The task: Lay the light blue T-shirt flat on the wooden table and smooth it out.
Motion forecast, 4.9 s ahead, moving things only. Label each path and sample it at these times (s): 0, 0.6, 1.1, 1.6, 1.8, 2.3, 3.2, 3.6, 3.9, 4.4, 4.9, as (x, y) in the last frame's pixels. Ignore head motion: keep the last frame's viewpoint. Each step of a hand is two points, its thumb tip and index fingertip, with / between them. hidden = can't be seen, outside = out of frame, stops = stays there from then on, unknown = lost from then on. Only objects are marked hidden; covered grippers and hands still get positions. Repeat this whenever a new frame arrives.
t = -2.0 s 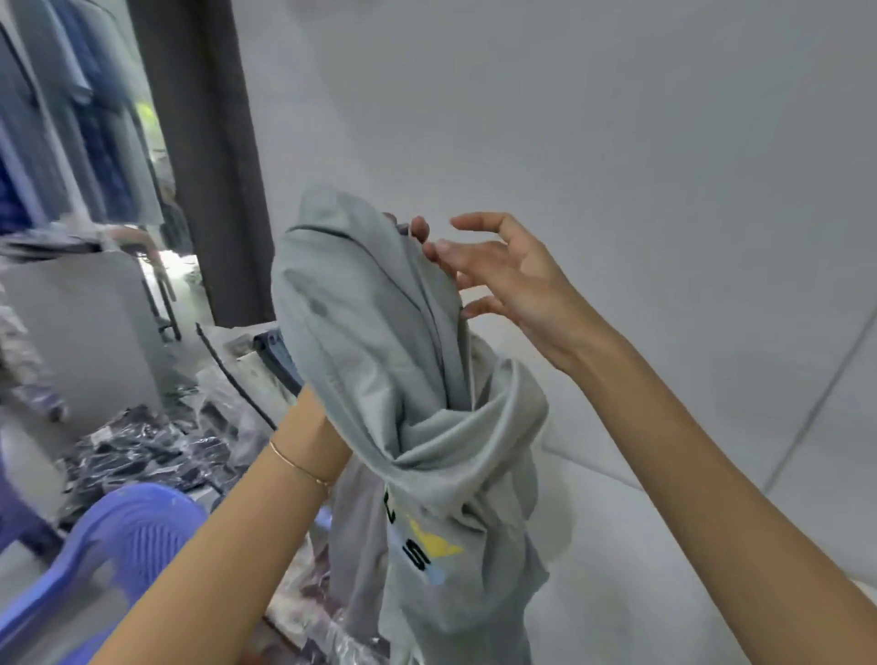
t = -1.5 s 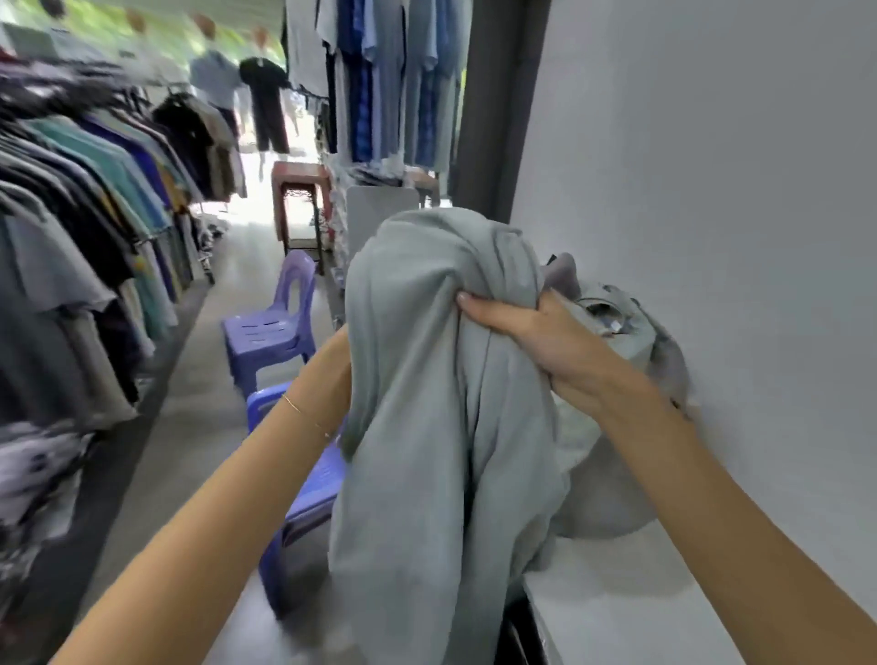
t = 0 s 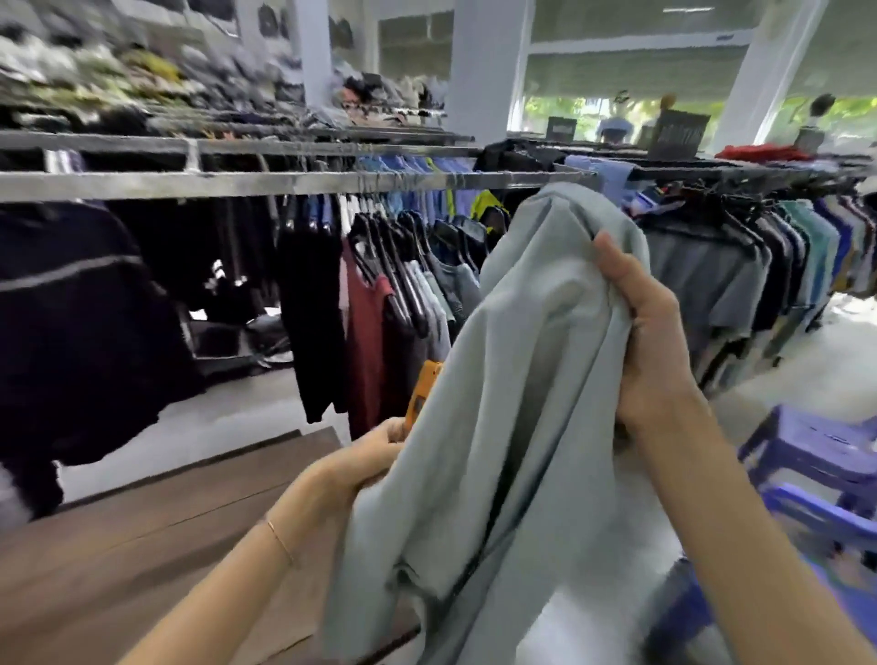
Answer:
light blue T-shirt: (500, 439) (241, 576) (39, 596) outside outside outside outside outside outside (95, 603) (117, 599)
left hand: (452, 471)/(447, 455) (36, 588)/(33, 526) outside outside outside outside unknown
right hand: (588, 239)/(536, 245) (261, 350)/(239, 363) (99, 357)/(87, 374) (219, 359)/(196, 372) (208, 335)/(183, 351) (132, 57)/(110, 57) outside outside (129, 164)/(144, 168) (242, 447)/(245, 454) (181, 482)/(192, 459)

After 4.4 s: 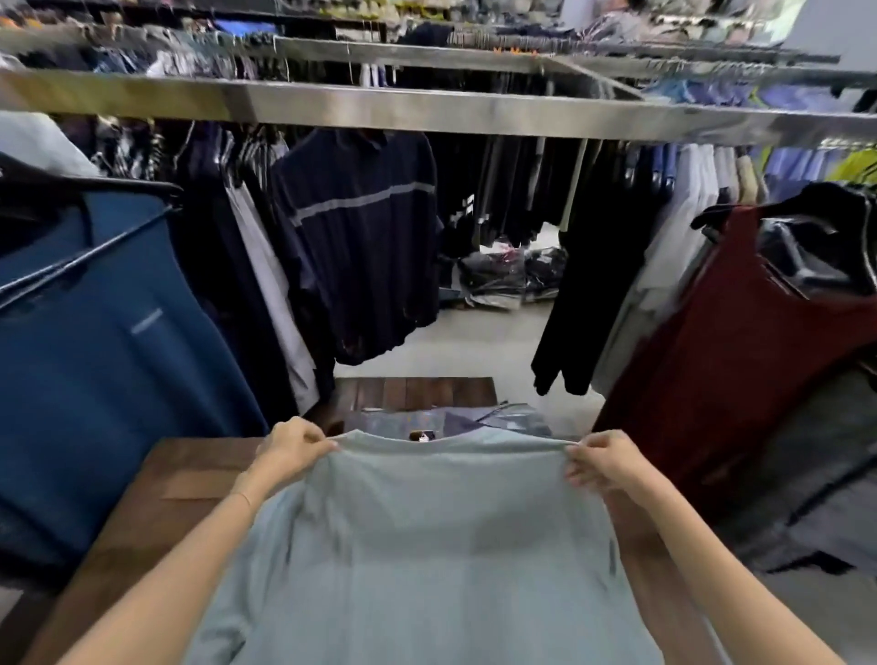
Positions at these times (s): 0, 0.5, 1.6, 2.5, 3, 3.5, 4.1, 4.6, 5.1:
light blue T-shirt: (432, 569) (438, 564) (421, 608) (406, 604) (397, 577) (407, 576) (421, 581) (417, 585) (424, 587)
left hand: (337, 444)/(326, 460) (377, 454)/(367, 428) (269, 575)/(257, 525) (425, 569)/(419, 511) (449, 593)/(424, 517) (452, 590)/(423, 516) (454, 592)/(424, 516) (447, 594)/(424, 519) (442, 591)/(421, 519)
right hand: (567, 453)/(575, 466) (496, 464)/(500, 437) (455, 601)/(475, 546) (526, 557)/(523, 539) (574, 488)/(571, 452) (552, 497)/(590, 499) (593, 502)/(602, 509) (660, 480)/(683, 498) (580, 576)/(586, 591)

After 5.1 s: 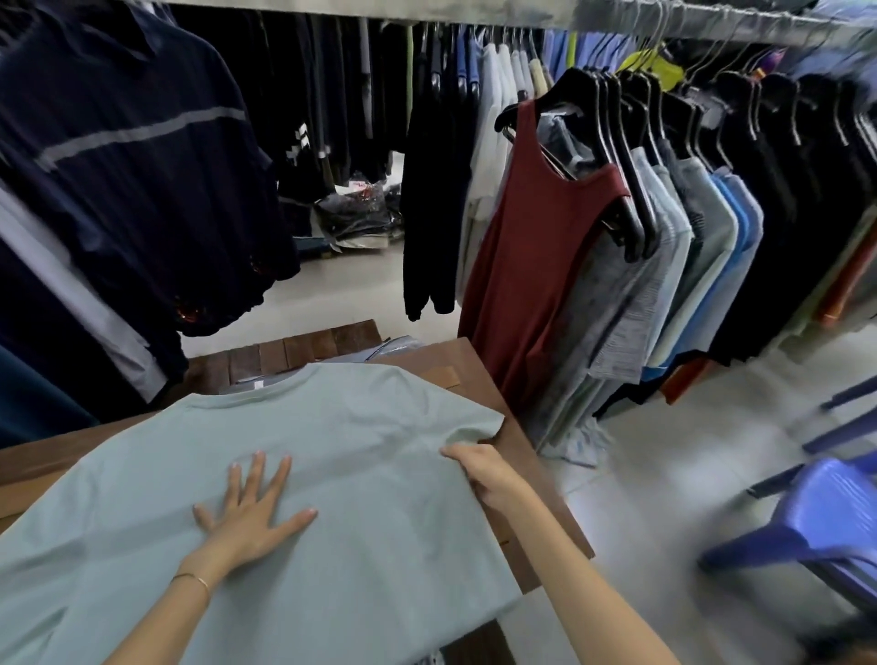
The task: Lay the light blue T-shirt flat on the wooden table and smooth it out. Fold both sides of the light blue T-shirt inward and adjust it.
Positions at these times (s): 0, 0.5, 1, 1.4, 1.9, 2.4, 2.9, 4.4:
light blue T-shirt: (295, 514) (285, 521) (284, 520) (282, 500) (286, 484) (267, 505) (268, 510) (316, 546)
left hand: (315, 512)/(286, 457) (313, 511)/(286, 456) (202, 479)/(188, 441) (214, 463)/(178, 430) (215, 438)/(184, 408) outside (15, 581)/(2, 599) outside
right hand: (436, 456)/(444, 467) (519, 453)/(519, 448) (362, 446)/(375, 406) (331, 420)/(352, 389) (335, 396)/(350, 370) (316, 407)/(327, 380) (134, 538)/(128, 545) (243, 463)/(220, 455)

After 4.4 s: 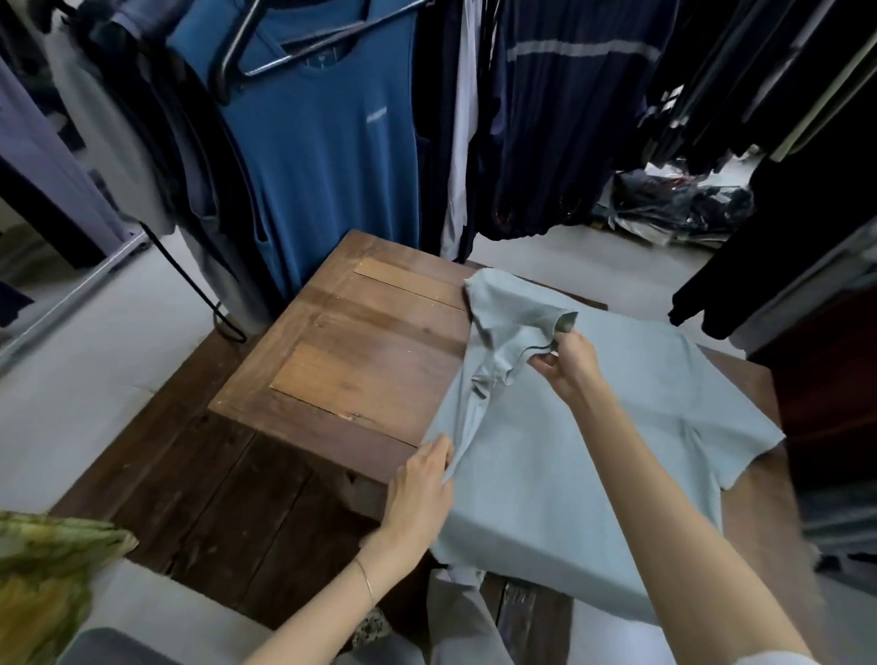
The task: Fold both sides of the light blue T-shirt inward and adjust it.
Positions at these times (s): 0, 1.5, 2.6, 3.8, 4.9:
light blue T-shirt: (582, 432) (599, 456) (597, 411) (600, 408) (591, 416)
left hand: (442, 466)/(444, 468) (419, 536)/(416, 535) (497, 285)/(505, 283) (526, 287)/(526, 274) (546, 322)/(552, 293)
right hand: (549, 338)/(540, 321) (540, 476)/(570, 465) (605, 380)/(620, 386) (620, 398)/(629, 401) (612, 409)/(622, 414)

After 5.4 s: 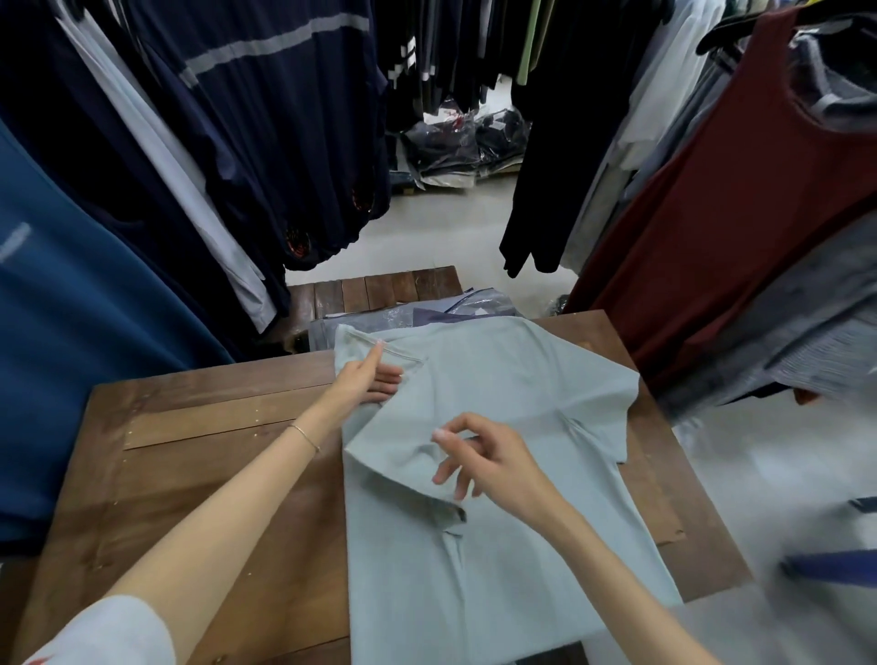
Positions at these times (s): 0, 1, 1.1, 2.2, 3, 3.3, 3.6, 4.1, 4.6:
light blue T-shirt: (486, 473) (482, 503) (484, 507) (482, 502) (479, 462) stops
left hand: (385, 341)/(401, 374) (453, 557)/(461, 519) (452, 551)/(462, 522) (350, 419)/(357, 404) (344, 331)/(340, 348) (333, 334)/(332, 348) (343, 329)/(317, 328) (342, 342)/(322, 349) (331, 344)/(323, 335)
right hand: (437, 437)/(444, 452) outside outside (465, 546)/(465, 562) (422, 383)/(437, 381) (431, 375)/(439, 379) (435, 382)/(437, 382) (438, 401)/(438, 402) (439, 405)/(436, 406)

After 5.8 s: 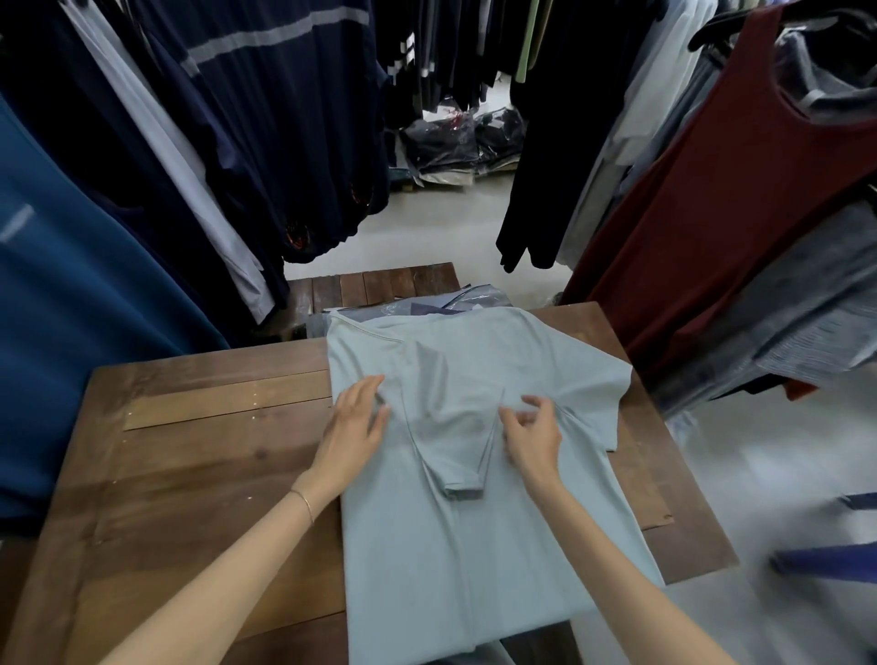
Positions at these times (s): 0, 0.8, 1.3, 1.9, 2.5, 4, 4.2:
left hand: (389, 405)/(382, 379) (443, 433)/(432, 412) (474, 464)/(472, 457) (391, 446)/(366, 436) (427, 450)/(422, 441) (539, 331)/(539, 325) (533, 319)/(531, 315)
right hand: (502, 410)/(518, 404) (482, 373)/(497, 372) (446, 373)/(460, 370) (438, 350)/(420, 348) (428, 359)/(422, 358) (601, 555)/(617, 573) (585, 560)/(598, 571)

